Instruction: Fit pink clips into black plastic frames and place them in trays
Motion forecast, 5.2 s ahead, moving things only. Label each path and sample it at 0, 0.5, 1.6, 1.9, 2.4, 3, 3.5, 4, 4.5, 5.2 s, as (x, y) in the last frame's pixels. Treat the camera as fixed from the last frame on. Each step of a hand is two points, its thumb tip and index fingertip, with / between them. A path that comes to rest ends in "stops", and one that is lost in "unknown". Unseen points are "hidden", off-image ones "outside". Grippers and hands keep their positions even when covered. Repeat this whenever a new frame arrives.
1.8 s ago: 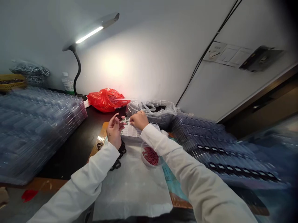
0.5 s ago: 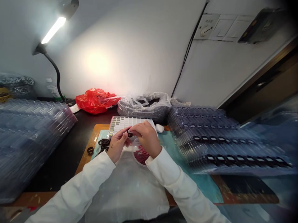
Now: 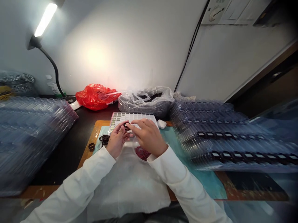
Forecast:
black plastic frame: (127, 128) (127, 125) (130, 128) (133, 130) (134, 130) (133, 131) (132, 130) (131, 129) (169, 129) (254, 138)
left hand: (125, 124)/(127, 121) (126, 124)/(128, 120) (128, 126)/(132, 123) (130, 128)/(134, 124) (132, 129)/(135, 125) (132, 129)/(134, 126) (130, 128)/(133, 126) (130, 127)/(131, 125) (126, 124)/(130, 121) (125, 122)/(130, 123)
right hand: (135, 130)/(127, 124) (148, 145)/(146, 147) (144, 131)/(142, 132) (139, 129)/(137, 130) (138, 130)/(137, 130) (138, 129)/(136, 130) (141, 131)/(134, 128) (136, 132)/(132, 130) (167, 133)/(164, 133) (256, 138)/(249, 138)

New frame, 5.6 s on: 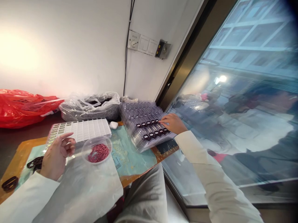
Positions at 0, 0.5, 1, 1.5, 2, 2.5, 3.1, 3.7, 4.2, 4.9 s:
black plastic frame: hidden hidden hidden (62, 148) (46, 129) (42, 132) (58, 135) (71, 140) (67, 138) (67, 137)
left hand: (65, 134)/(72, 134) (17, 141)/(37, 140) outside/(10, 141) (54, 138)/(60, 133) (40, 133)/(47, 123) (32, 131)/(46, 126) (47, 132)/(63, 133) (65, 138)/(74, 139) (62, 138)/(72, 136) (61, 137)/(72, 133)
right hand: (160, 123)/(159, 123) (118, 134)/(115, 132) (59, 168)/(63, 170) (65, 147)/(69, 148) (73, 128)/(72, 129) (67, 126)/(69, 125) (64, 126)/(63, 127) (72, 137)/(69, 138) (75, 143)/(65, 139) (98, 150)/(96, 152)

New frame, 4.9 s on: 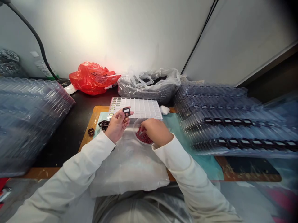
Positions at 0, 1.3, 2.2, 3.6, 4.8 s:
black plastic frame: (126, 111) (133, 117) (131, 116) (166, 113) (256, 122)
left hand: (123, 110)/(129, 108) (132, 119)/(136, 113) (130, 115)/(134, 113) unknown
right hand: (146, 130)/(144, 132) (136, 117)/(134, 118) (138, 116)/(133, 116) (176, 122)/(170, 121) (290, 124)/(270, 121)

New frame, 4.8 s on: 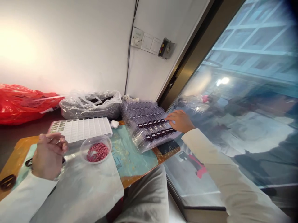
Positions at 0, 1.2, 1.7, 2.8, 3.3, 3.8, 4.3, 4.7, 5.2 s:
black plastic frame: hidden (52, 141) (14, 133) (57, 147) (59, 147) (57, 146) (60, 146) (64, 146) (73, 149)
left hand: (45, 132)/(59, 137) (42, 142)/(45, 134) (4, 134)/(16, 129) (52, 143)/(62, 140) (53, 144)/(63, 142) (52, 145)/(61, 141) (52, 143)/(63, 140) (56, 144)/(66, 141) (67, 146)/(76, 144)
right hand: (169, 120)/(164, 120) (49, 149)/(57, 145) (52, 132)/(55, 129) (59, 143)/(58, 144) (60, 143)/(57, 144) (66, 147)/(54, 145) (99, 148)/(98, 150) (98, 148)/(99, 151) (89, 143)/(85, 140)

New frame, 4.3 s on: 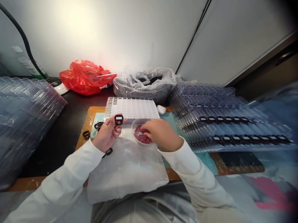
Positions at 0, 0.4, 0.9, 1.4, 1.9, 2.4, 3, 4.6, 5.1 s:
black plastic frame: (119, 120) (121, 121) (128, 126) (130, 129) (130, 129) (128, 126) (127, 125) (258, 120) (253, 120)
left hand: (114, 116)/(119, 114) (118, 118)/(122, 116) (124, 121)/(129, 121) (128, 124)/(132, 124) (129, 124)/(132, 123) (125, 122)/(130, 121) (123, 122)/(128, 120) unknown
right hand: (147, 130)/(145, 132) (145, 130)/(145, 132) (141, 124)/(138, 119) (134, 127)/(131, 130) (133, 127)/(130, 129) (140, 123)/(130, 118) (132, 128)/(128, 125) (268, 122)/(262, 122) (263, 103)/(251, 99)

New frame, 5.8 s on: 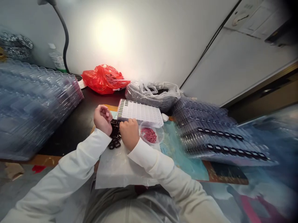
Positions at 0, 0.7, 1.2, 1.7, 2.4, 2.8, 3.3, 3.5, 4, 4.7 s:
black plastic frame: hidden (132, 118) (135, 123) (132, 117) (137, 122) (137, 121) (133, 116) (134, 117) (133, 117) (138, 122)
left hand: (102, 104)/(106, 110) (129, 113)/(134, 115) (131, 119)/(140, 117) (130, 114)/(134, 112) (136, 118)/(138, 118) (136, 117)/(138, 117) (132, 113)/(134, 113) (133, 113)/(134, 113) (132, 114)/(134, 113) (137, 118)/(140, 117)
right hand: (122, 126)/(122, 129) (137, 115)/(137, 117) (127, 105)/(126, 105) (133, 102)/(132, 102) (142, 119)/(137, 119) (139, 119)/(137, 119) (151, 121)/(141, 116) (151, 132)/(148, 132) (150, 134)/(147, 133) (143, 121)/(140, 123)

